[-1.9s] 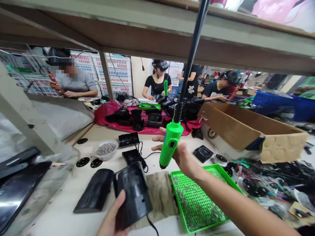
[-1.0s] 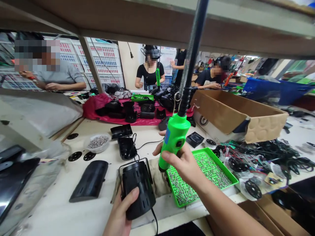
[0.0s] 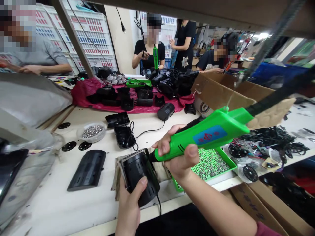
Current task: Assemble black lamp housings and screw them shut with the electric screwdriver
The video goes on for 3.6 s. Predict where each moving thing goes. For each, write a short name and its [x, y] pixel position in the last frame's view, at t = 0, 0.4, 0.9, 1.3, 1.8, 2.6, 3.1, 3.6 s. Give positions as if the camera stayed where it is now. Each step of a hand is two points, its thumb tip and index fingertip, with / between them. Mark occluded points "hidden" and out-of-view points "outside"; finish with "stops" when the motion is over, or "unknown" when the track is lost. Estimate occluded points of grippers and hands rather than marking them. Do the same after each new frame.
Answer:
green electric screwdriver: [202, 136] [239, 147] [187, 132] [189, 140] [235, 155] [211, 147] [201, 136] [209, 193]
black lamp housing base with bracket: [139, 180] [141, 179] [142, 179] [142, 181] [123, 171] [129, 170] [129, 171] [133, 171]
black curved housing cover: [141, 177] [142, 176] [143, 176] [143, 177] [125, 167] [131, 167] [131, 168] [136, 168]
left hand: [144, 173]/[131, 162] [147, 172]/[136, 162] [148, 171]/[136, 160] [148, 172]/[136, 161] [127, 166]/[121, 156] [132, 164]/[126, 156] [134, 165]/[125, 158] [140, 165]/[131, 156]
right hand: [191, 143]/[172, 133] [240, 170]/[190, 133] [170, 152]/[148, 138] [169, 164]/[148, 144] [245, 189]/[188, 136] [204, 166]/[175, 138] [189, 150]/[165, 139] unknown

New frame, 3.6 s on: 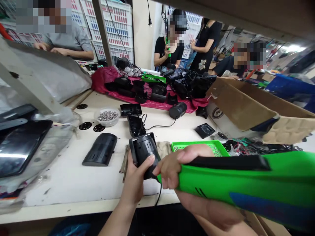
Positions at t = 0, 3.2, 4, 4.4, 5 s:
green electric screwdriver: [236, 184] [187, 96] [182, 109] [307, 132] [243, 136]
black lamp housing base with bracket: [144, 158] [144, 163] [144, 171] [147, 171] [147, 172]
black curved housing cover: [147, 155] [147, 157] [147, 169] [151, 169] [151, 170]
left hand: [152, 153]/[143, 144] [126, 152]/[136, 149] [139, 165]/[137, 154] [144, 166]/[141, 154] [146, 164]/[143, 159]
right hand: [231, 181]/[183, 160] [144, 170]/[154, 144] [176, 110]/[178, 100] unknown

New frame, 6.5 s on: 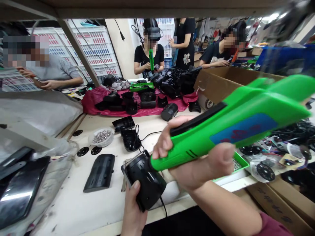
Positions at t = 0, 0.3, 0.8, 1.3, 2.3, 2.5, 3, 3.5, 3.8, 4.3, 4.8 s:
green electric screwdriver: [229, 128] [182, 117] [170, 115] stops
black lamp housing base with bracket: [143, 184] [138, 181] [138, 183] [132, 187] [133, 187] [132, 188] [141, 177] [140, 171] [141, 172] [144, 173] [145, 173]
black curved housing cover: [146, 181] [143, 176] [148, 170] [156, 141] stops
wired motor module with pattern disc: hidden hidden hidden [132, 187] [134, 187] [132, 188] [140, 177] [141, 173] [141, 174] [142, 177] [143, 176]
left hand: [135, 176]/[134, 167] [120, 182]/[130, 168] [120, 179]/[134, 168] [115, 182]/[128, 167] [113, 183]/[128, 168] [110, 183]/[133, 173] [141, 193]/[135, 179] [147, 193]/[152, 179] [145, 193]/[150, 180] [143, 201]/[153, 189] [145, 195]/[151, 184]
right hand: [224, 138]/[176, 125] [187, 129]/[186, 111] [138, 188]/[140, 152] [151, 149]/[158, 131] [146, 167]/[148, 163] [145, 198]/[144, 178] [155, 193]/[152, 173] [158, 175]/[158, 177] [149, 167]/[150, 166] [146, 174]/[153, 176] [148, 172]/[153, 173]

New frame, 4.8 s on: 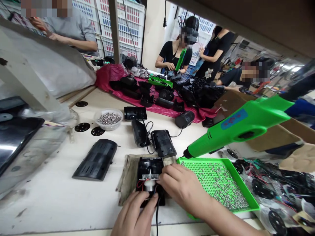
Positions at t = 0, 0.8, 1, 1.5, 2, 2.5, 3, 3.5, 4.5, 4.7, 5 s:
left hand: [145, 206]/[156, 196] [144, 207]/[158, 193] [144, 207]/[157, 194] [144, 206]/[157, 193] [145, 208]/[158, 193] [145, 207]/[159, 192] [143, 205]/[158, 193] [151, 202]/[160, 193] [151, 203]/[160, 193] [151, 204]/[160, 192] [152, 207]/[162, 197]
right hand: [159, 181]/[161, 183] [158, 166]/[158, 169] [158, 166]/[158, 169] [159, 167]/[159, 169] [149, 182]/[144, 178] [155, 179]/[154, 177] [157, 177]/[163, 181] [161, 177]/[164, 181] [162, 175]/[162, 179] [161, 173]/[163, 178] [165, 175]/[169, 182]

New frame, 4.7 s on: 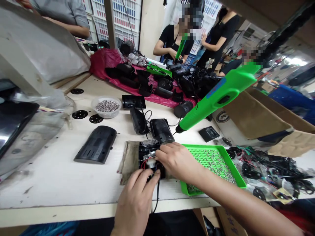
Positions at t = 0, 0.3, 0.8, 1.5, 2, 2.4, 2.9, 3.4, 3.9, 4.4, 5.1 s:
wired motor module with pattern disc: [152, 161] [154, 162] [158, 165] [172, 163] [163, 174] [163, 182] [150, 180] [159, 179] [164, 158] [149, 160] [145, 158]
left hand: [150, 182]/[159, 173] [151, 184]/[160, 176] [151, 179]/[149, 174] [173, 206]/[178, 189] [165, 188]/[153, 166] unknown
right hand: [160, 156]/[161, 161] [163, 158]/[167, 164] [171, 159]/[169, 164] [168, 176]/[164, 166] [168, 209]/[162, 152] [166, 219]/[160, 154] [168, 179]/[155, 158] [175, 173]/[174, 176] [175, 157]/[173, 158] [156, 154]/[158, 155] [151, 152]/[151, 154]

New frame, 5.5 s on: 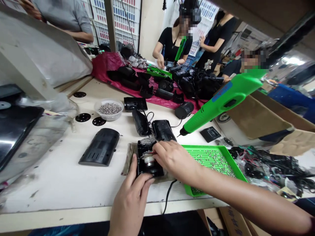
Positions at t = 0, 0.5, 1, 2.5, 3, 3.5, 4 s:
left hand: [150, 180]/[151, 178] [149, 178]/[150, 178] [149, 178]/[149, 179] [149, 178]/[149, 179] [150, 178]/[149, 178] [150, 180]/[149, 176] [147, 180]/[142, 173]
right hand: [157, 153]/[157, 155] [161, 153]/[161, 157] [159, 156]/[158, 159] [156, 155]/[156, 158] [155, 159]/[159, 157] [170, 179]/[171, 176] [165, 175]/[162, 176]

